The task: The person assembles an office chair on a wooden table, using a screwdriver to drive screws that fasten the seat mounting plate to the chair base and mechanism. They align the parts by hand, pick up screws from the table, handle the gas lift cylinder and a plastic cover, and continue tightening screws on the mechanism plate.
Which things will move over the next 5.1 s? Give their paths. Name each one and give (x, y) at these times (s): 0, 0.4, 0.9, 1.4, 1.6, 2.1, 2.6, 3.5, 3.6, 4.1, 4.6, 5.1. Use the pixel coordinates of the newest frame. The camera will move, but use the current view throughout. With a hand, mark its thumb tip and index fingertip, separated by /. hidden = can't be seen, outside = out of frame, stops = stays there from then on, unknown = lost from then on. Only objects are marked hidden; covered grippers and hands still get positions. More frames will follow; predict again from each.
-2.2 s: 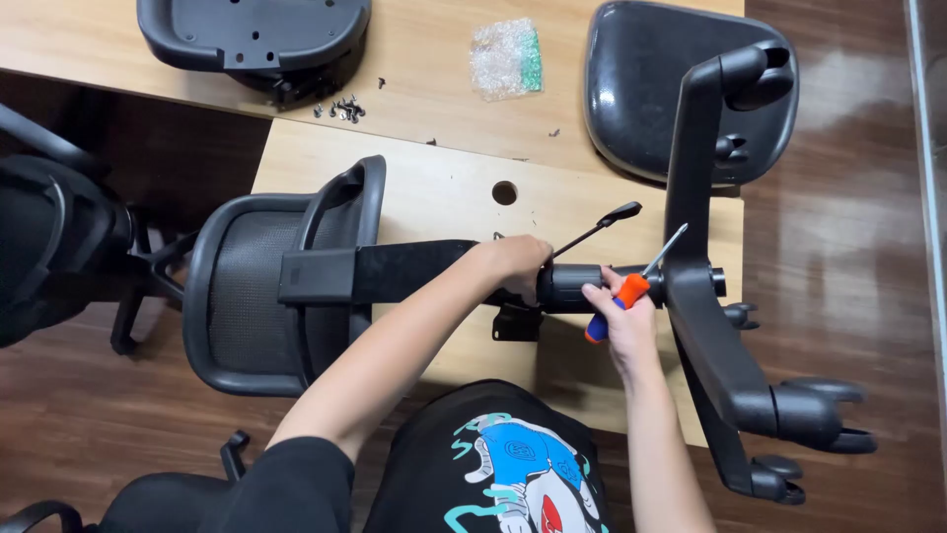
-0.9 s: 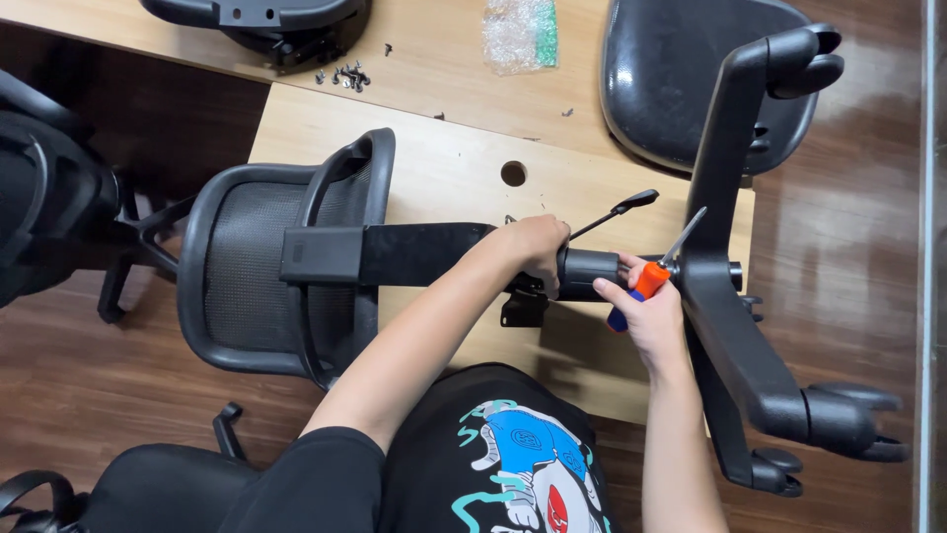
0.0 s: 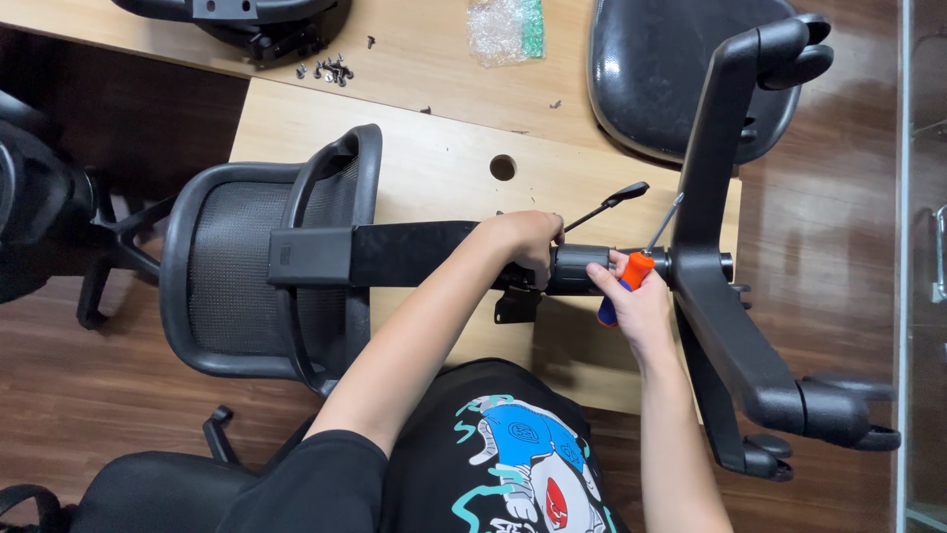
orange and blue screwdriver: (636, 269) (635, 270) (624, 250) (630, 265) (633, 265) (632, 264) (630, 262) (630, 253) (630, 251) (639, 268) (648, 257) (653, 267)
office chair frame with mesh back and wheeled base: (530, 268) (528, 269) (507, 265) (510, 266) (511, 267) (505, 267) (509, 266) stops
left hand: (535, 288)/(555, 243) (552, 261)/(562, 229) (467, 184)/(458, 194) stops
right hand: (594, 268)/(614, 277) (585, 289)/(618, 285) (595, 228)/(601, 273) (597, 253)/(605, 278) (600, 257)/(613, 276) (585, 265)/(610, 267) (595, 247)/(603, 271) (582, 254)/(613, 262) (583, 263)/(613, 255) (600, 301)/(625, 281) (612, 274)/(625, 263) (623, 275)/(625, 277)

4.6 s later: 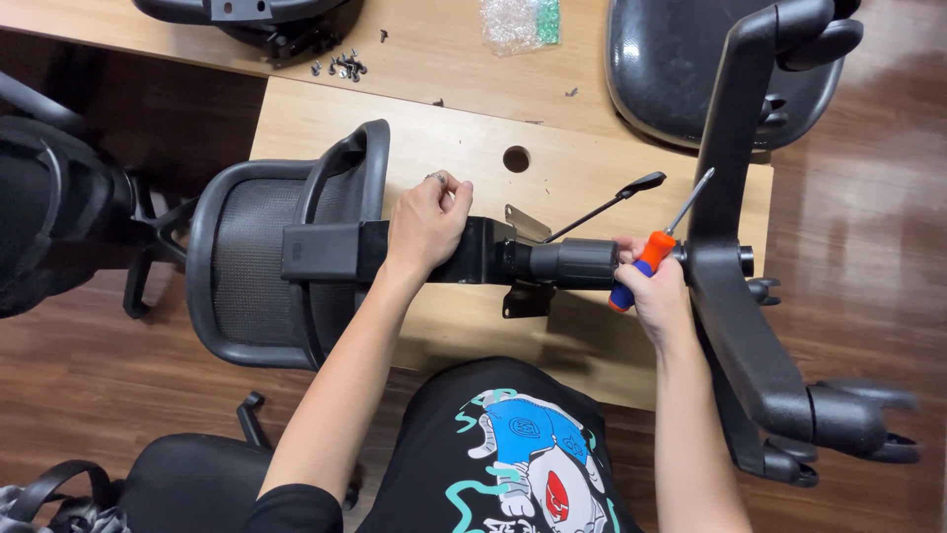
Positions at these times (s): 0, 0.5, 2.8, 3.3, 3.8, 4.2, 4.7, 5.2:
orange and blue screwdriver: (657, 250) (664, 261) hidden hidden (597, 365) (602, 344) (589, 357) (590, 337)
office chair frame with mesh back and wheeled base: (515, 259) (518, 260) (532, 259) (506, 246) (511, 224) (525, 234) (537, 237) (553, 247)
black cylindrical plastic knob cover: (574, 262) (584, 263) (592, 249) stops
left hand: (467, 186)/(458, 200) (465, 186)/(458, 202) (463, 207)/(443, 212) (467, 203)/(444, 192) (481, 216)/(453, 192) (484, 211)/(460, 212) (559, 247)/(552, 204) (567, 288)/(583, 230)

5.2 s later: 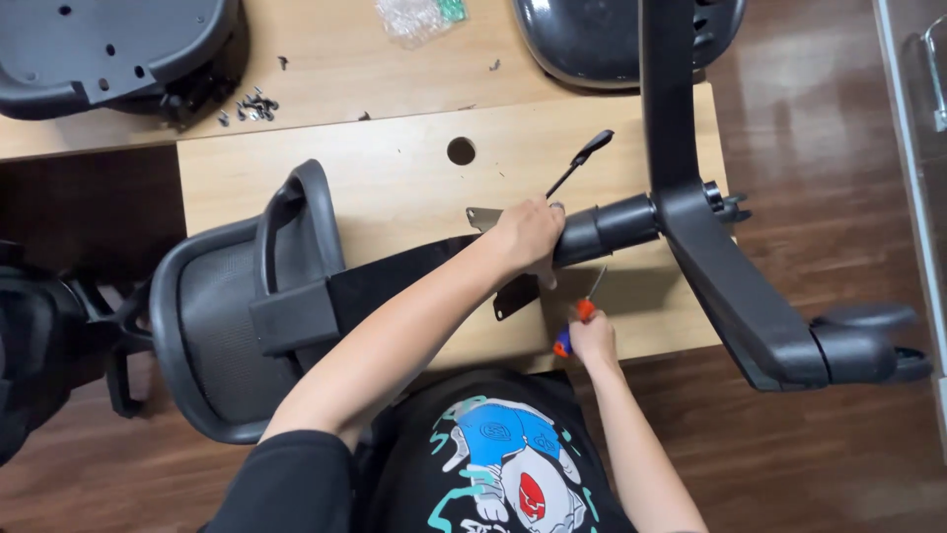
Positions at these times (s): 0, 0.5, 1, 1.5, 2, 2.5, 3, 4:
orange and blue screwdriver: (584, 311) (574, 310) (555, 310) stops
office chair frame with mesh back and wheeled base: (525, 249) (505, 264) (504, 261) (511, 261) (506, 262) (500, 264) (493, 261) (510, 246)
black cylindrical plastic knob cover: (583, 235) (583, 235) (583, 235) (568, 243) (572, 238) (569, 242) (561, 237) (558, 227)
left hand: (552, 287)/(550, 223) (506, 248)/(496, 231) (507, 233)/(497, 231) (510, 230)/(500, 227) (510, 227)/(501, 225) (507, 223)/(497, 221) (504, 220)/(493, 217) (516, 277)/(513, 268)
right hand: (572, 315)/(582, 324) (567, 306)/(579, 313) (605, 282)/(609, 285) (567, 235)/(602, 252) (565, 245)/(574, 224) (565, 262)/(562, 223) (543, 233)/(557, 217) (564, 223)/(587, 198)

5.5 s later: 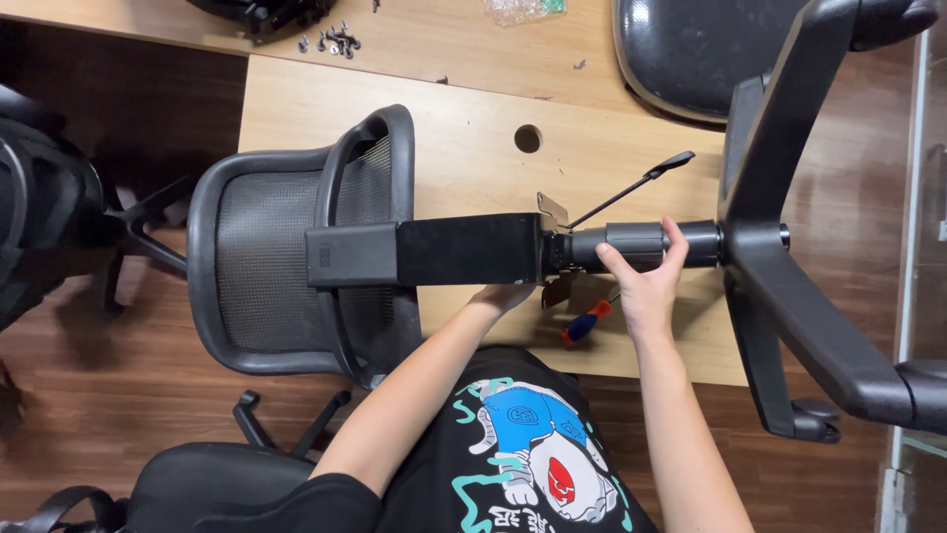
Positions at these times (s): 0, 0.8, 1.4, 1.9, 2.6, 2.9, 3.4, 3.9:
office chair frame with mesh back and wheeled base: (556, 252) (565, 253) (568, 253) (561, 258) (579, 248) stops
black cylindrical plastic knob cover: (621, 247) (635, 245) (680, 247) (673, 266) (676, 289) (679, 291) hidden hidden
long metal bolt: hidden hidden hidden hidden (499, 398) (436, 44) (399, 52) (400, 59)
left hand: (548, 261)/(548, 247) (547, 259)/(547, 240) (519, 256)/(522, 239) (499, 257)/(489, 239) (478, 381)/(481, 406) (396, 84)/(413, 107) (383, 68)/(381, 64) (377, 72)/(379, 76)
right hand: (603, 248)/(664, 217) (609, 248)/(671, 226) (644, 255)/(710, 233) (638, 274)/(705, 249) (647, 307)/(692, 278) (653, 321)/(686, 277) unknown

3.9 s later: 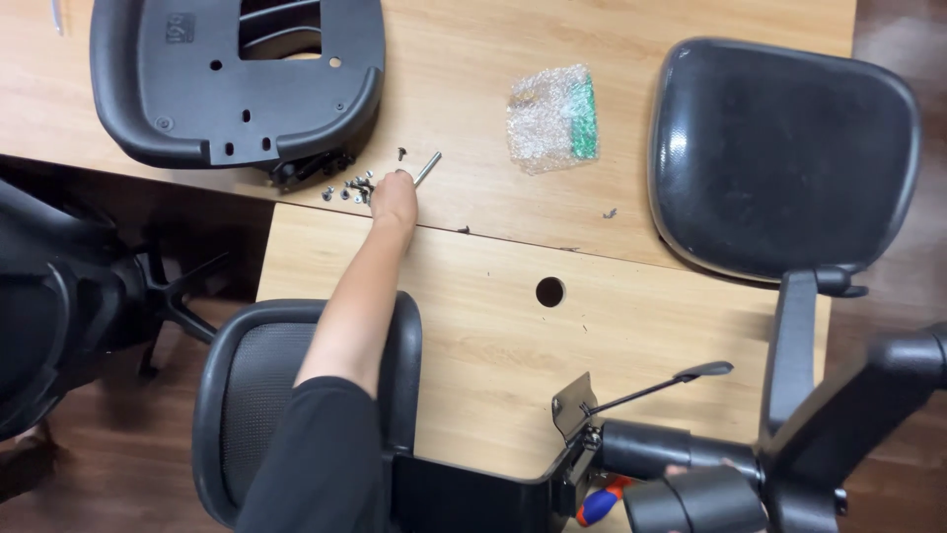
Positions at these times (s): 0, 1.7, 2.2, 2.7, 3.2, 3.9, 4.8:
office chair frame with mesh back and wheeled base: (583, 449) (583, 449) (597, 435) (595, 440) (585, 401) (582, 402) (587, 394)
left hand: (401, 183)/(403, 185) (488, 192)/(458, 158) (468, 509)/(442, 451) (482, 524)/(452, 471) (471, 494)/(479, 456) (469, 488)/(473, 453) (466, 486)/(470, 447)

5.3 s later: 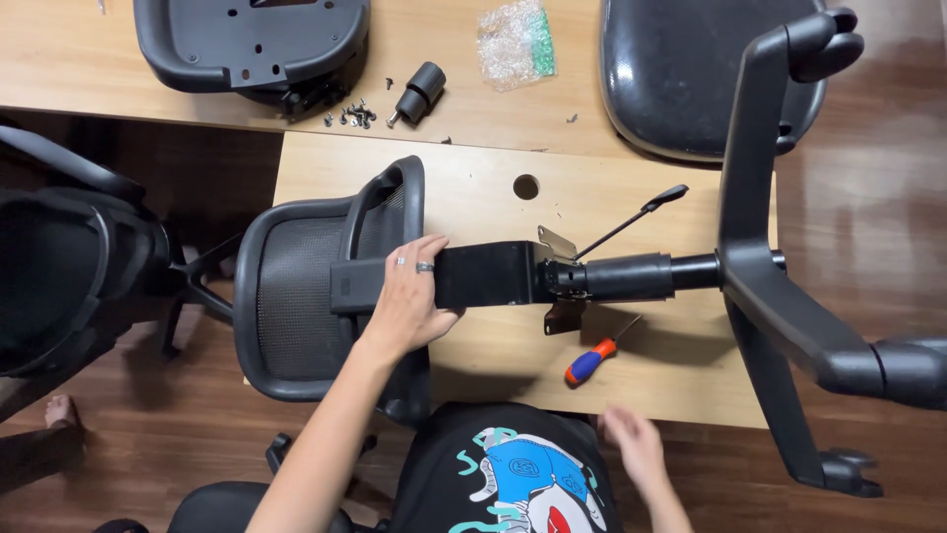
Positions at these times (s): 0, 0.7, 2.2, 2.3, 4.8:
orange and blue screwdriver: (604, 349) (604, 349) (613, 346) (628, 360) (644, 387)
office chair frame with mesh back and wheeled base: (561, 278) (569, 286) (570, 286) (574, 286) (576, 316)
left hand: (452, 302)/(438, 239) (446, 323)/(411, 285) (455, 319)/(426, 291) (456, 318)/(433, 290) (466, 342)/(431, 296)
right hand: (614, 411)/(611, 406) (605, 470)/(611, 484) (590, 355)/(613, 361) (607, 368)/(605, 375) (632, 405)/(641, 395)

